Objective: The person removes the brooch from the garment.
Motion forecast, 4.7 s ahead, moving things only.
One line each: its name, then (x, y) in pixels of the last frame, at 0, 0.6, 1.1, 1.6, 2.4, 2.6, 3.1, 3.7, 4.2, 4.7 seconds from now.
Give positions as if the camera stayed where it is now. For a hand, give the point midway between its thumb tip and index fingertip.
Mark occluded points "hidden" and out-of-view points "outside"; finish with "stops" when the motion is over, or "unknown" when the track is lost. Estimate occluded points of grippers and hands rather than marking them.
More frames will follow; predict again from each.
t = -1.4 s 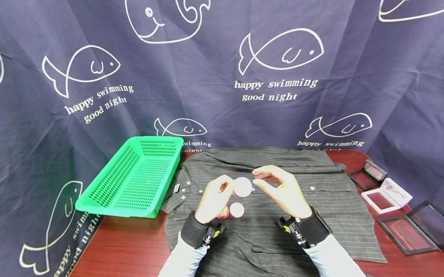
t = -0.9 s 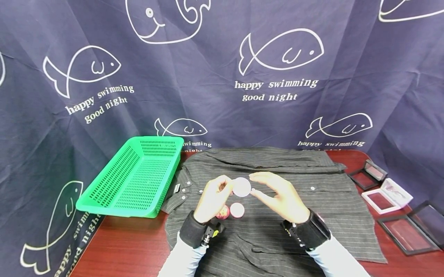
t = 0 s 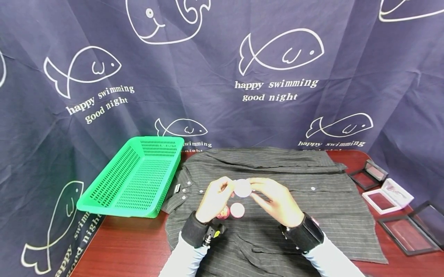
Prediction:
round purple pin badge: (242, 188) (244, 188) (250, 185) (270, 171) (310, 166) (315, 168) (332, 173) (353, 174) (360, 175) hidden
left hand: (240, 188) (241, 189) (239, 185) (229, 185) (216, 200) (219, 206) (219, 219) unknown
right hand: (252, 192) (255, 193) (261, 190) (282, 177) (319, 174) (325, 176) (341, 180) (362, 179) (366, 181) unknown

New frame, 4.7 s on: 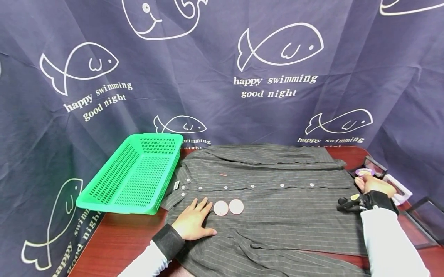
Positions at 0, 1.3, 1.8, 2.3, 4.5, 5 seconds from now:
small black hinged display case: (370, 170) (370, 170) (370, 170) (364, 174) (361, 174) (358, 173)

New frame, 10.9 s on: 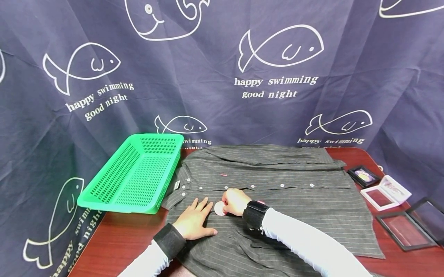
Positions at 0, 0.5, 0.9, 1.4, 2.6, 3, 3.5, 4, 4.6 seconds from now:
left hand: (218, 219) (218, 217) (222, 214) (223, 212) (222, 211) (222, 212) (225, 209) (223, 214) (222, 216)

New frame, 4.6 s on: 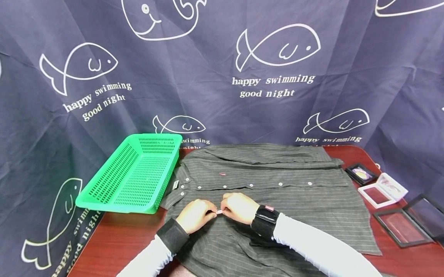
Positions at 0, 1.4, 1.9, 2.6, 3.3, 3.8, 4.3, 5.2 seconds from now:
right hand: (228, 213) (228, 222) (228, 219) (228, 219) (227, 218) (229, 217) stops

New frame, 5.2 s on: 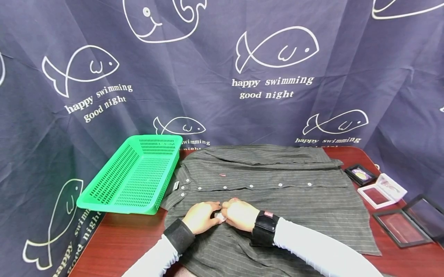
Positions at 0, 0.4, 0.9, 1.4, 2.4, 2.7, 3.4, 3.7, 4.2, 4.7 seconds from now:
round red pin badge: (220, 217) (220, 217) (220, 216) (219, 213) stops
right hand: (231, 219) (229, 218) (230, 217) (230, 215) (229, 208) stops

